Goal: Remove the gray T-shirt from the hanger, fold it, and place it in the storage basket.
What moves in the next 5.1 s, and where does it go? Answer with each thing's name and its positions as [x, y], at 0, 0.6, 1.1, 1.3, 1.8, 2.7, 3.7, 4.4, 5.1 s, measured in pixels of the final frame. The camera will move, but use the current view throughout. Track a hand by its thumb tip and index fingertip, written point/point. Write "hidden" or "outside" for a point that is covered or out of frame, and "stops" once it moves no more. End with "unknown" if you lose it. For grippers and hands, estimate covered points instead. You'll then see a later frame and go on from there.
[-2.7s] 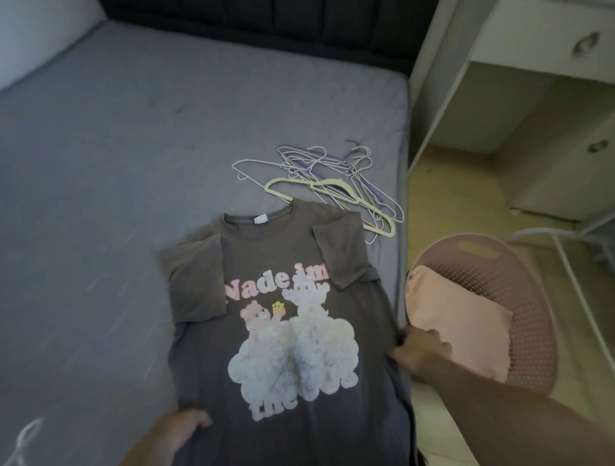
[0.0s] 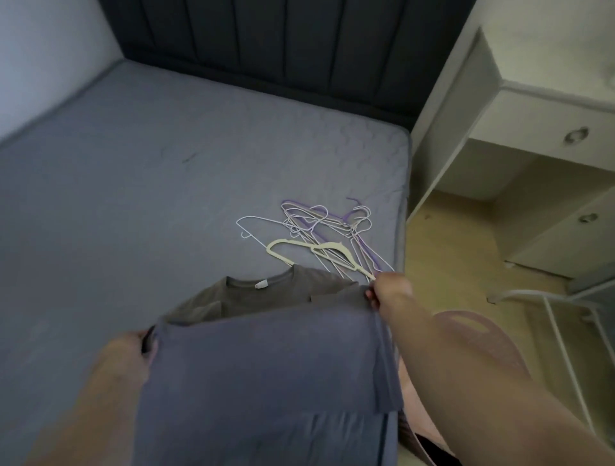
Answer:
gray printed T-shirt: [269, 360] [286, 332] [324, 334] [325, 337] [324, 334] [311, 325] [293, 326] [292, 333] [289, 341]
left hand: [163, 335]/[165, 333] [264, 310]/[257, 294] [348, 279]/[354, 273] [342, 280]/[351, 276] [350, 274]/[352, 272] [258, 309]/[274, 304] [304, 356]/[298, 347] [310, 403]/[313, 363] [267, 301]/[242, 303]
right hand: [379, 282]/[372, 279] [340, 320]/[354, 332] [351, 331]/[358, 333] [353, 328]/[359, 328] [367, 321]/[373, 324] [293, 374]/[293, 367] [310, 380]/[334, 360] [352, 391]/[346, 369] [326, 352]/[342, 358]

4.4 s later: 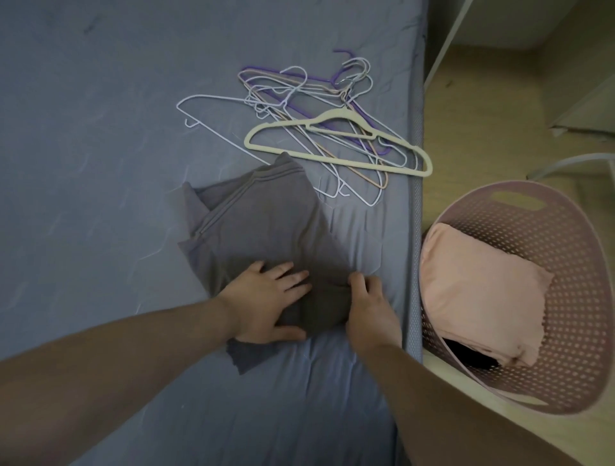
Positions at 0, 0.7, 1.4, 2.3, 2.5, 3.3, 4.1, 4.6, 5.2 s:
gray printed T-shirt: [269, 245] [269, 256] [294, 251] [513, 263] [493, 294] [506, 297] [491, 294] [487, 290] [480, 294]
left hand: [303, 330]/[305, 280] [227, 207]/[193, 215] [250, 216]/[254, 229] [447, 256]/[415, 246] [462, 324]/[431, 316] [473, 238]/[467, 231] [469, 317]/[461, 293] [457, 312]/[447, 302] [442, 304]/[461, 240]
right hand: [361, 308]/[351, 282] [321, 263]/[346, 268] [366, 265]/[351, 269] [609, 263]/[614, 254] [568, 276]/[572, 270] [566, 323]/[580, 304] [545, 293]/[541, 257] [528, 286]/[530, 248] [509, 330]/[511, 267]

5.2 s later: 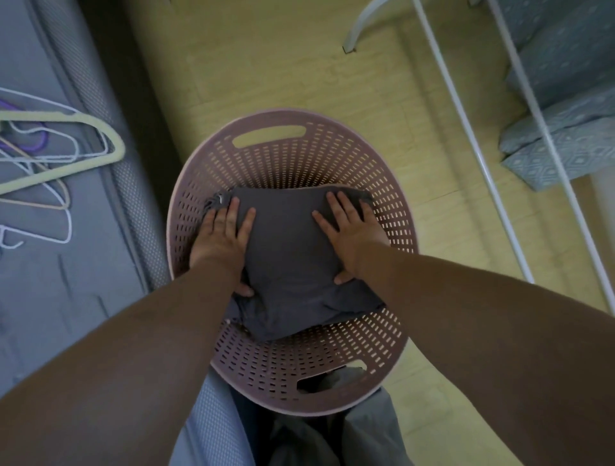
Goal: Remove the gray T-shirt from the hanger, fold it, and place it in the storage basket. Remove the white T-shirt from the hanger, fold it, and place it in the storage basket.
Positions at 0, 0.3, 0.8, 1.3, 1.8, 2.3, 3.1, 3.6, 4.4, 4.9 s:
left hand: [255, 292]/[248, 204] [260, 235]/[254, 204] [264, 297]/[249, 213] [260, 303]/[252, 213] [247, 271]/[252, 239] unknown
right hand: [335, 279]/[319, 205] [334, 260]/[323, 215] [352, 290]/[346, 232] [349, 264]/[323, 212] [359, 275]/[339, 209] unknown

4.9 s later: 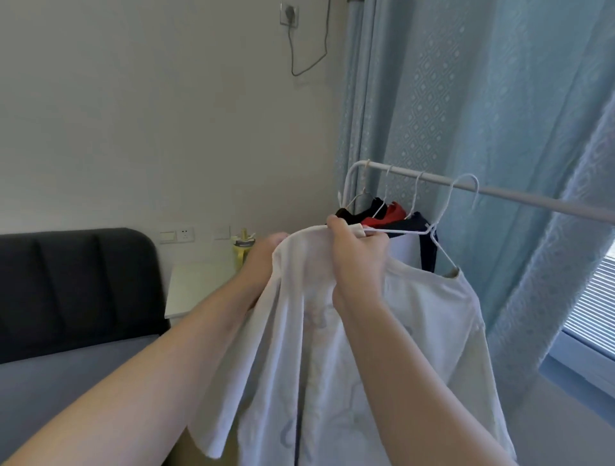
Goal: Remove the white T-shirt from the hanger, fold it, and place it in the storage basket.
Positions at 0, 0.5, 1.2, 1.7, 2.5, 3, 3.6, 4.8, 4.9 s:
white T-shirt: [341, 365] [270, 399] [266, 409] [215, 442] [173, 455] [193, 442] [195, 436] outside outside
white wire hanger: [425, 234] [329, 282] [170, 291] [157, 304] [201, 348] [204, 358] [223, 354] [181, 273] [174, 272]
right hand: [333, 222]/[349, 239] [253, 285]/[269, 298] [239, 357]/[210, 352] [199, 323]/[232, 354] [202, 327]/[192, 356] [218, 359]/[225, 375] [244, 357]/[245, 370] [198, 359]/[193, 361] [195, 377]/[188, 375]

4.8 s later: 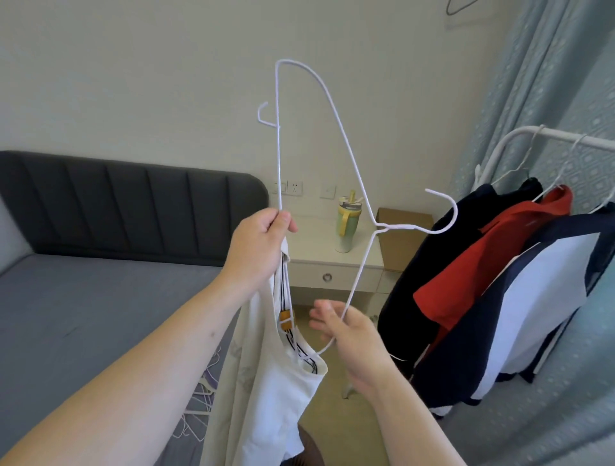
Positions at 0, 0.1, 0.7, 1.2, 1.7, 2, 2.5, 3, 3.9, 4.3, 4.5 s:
white T-shirt: [264, 384] [266, 384] [230, 374] [157, 398] [119, 423] [109, 422] [106, 412] [104, 418] [145, 445] outside outside
white wire hanger: [327, 221] [321, 218] [275, 207] [267, 322] [233, 387] [219, 407] [207, 425] hidden hidden hidden hidden
left hand: [281, 210]/[293, 229] [271, 206]/[284, 223] [231, 224]/[235, 219] [205, 277]/[201, 269] [167, 353]/[154, 353] [145, 364]/[130, 364] [134, 365]/[134, 354] [120, 361]/[139, 343] [36, 355]/[30, 350] outside outside
right hand: [321, 306]/[315, 306] [315, 320]/[308, 317] [306, 309]/[296, 309] [258, 325]/[251, 322] [201, 384]/[201, 385] [188, 408]/[187, 406] [165, 401]/[163, 384] [152, 406]/[146, 403] [237, 357]/[228, 349] [203, 409]/[203, 392] [166, 439]/[152, 422]

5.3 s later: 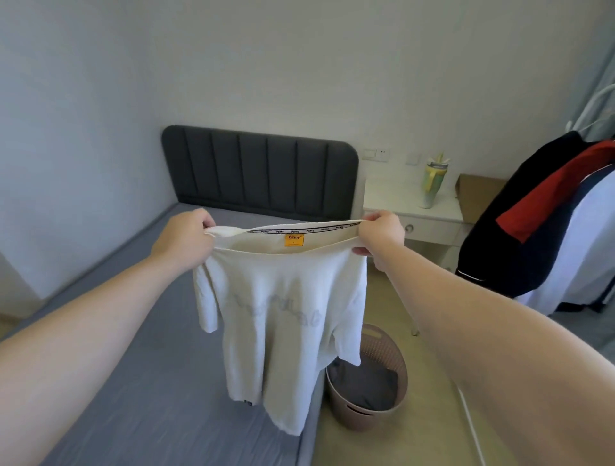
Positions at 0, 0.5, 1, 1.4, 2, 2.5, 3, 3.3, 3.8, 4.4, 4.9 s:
white T-shirt: [283, 322] [270, 352] [240, 417] [246, 381] [272, 333] [274, 346] [286, 343] [289, 338] [294, 342] stops
left hand: [198, 235]/[213, 233] [190, 284]/[180, 299] [117, 378]/[155, 370] [161, 319]/[175, 318] [215, 305]/[218, 303] [261, 307]/[262, 299] [294, 307]/[296, 306] [292, 302]/[293, 300] [314, 307]/[313, 306] [330, 307]/[334, 309] [331, 305]/[327, 305]
right hand: [370, 228]/[364, 218] [343, 281]/[344, 293] [348, 358]/[321, 359] [320, 325]/[311, 317] [296, 290]/[300, 289] [317, 313]/[316, 308] [314, 305]/[315, 307] [335, 311]/[338, 312] [331, 314]/[332, 316] [331, 311]/[335, 305] [328, 327]/[333, 330]

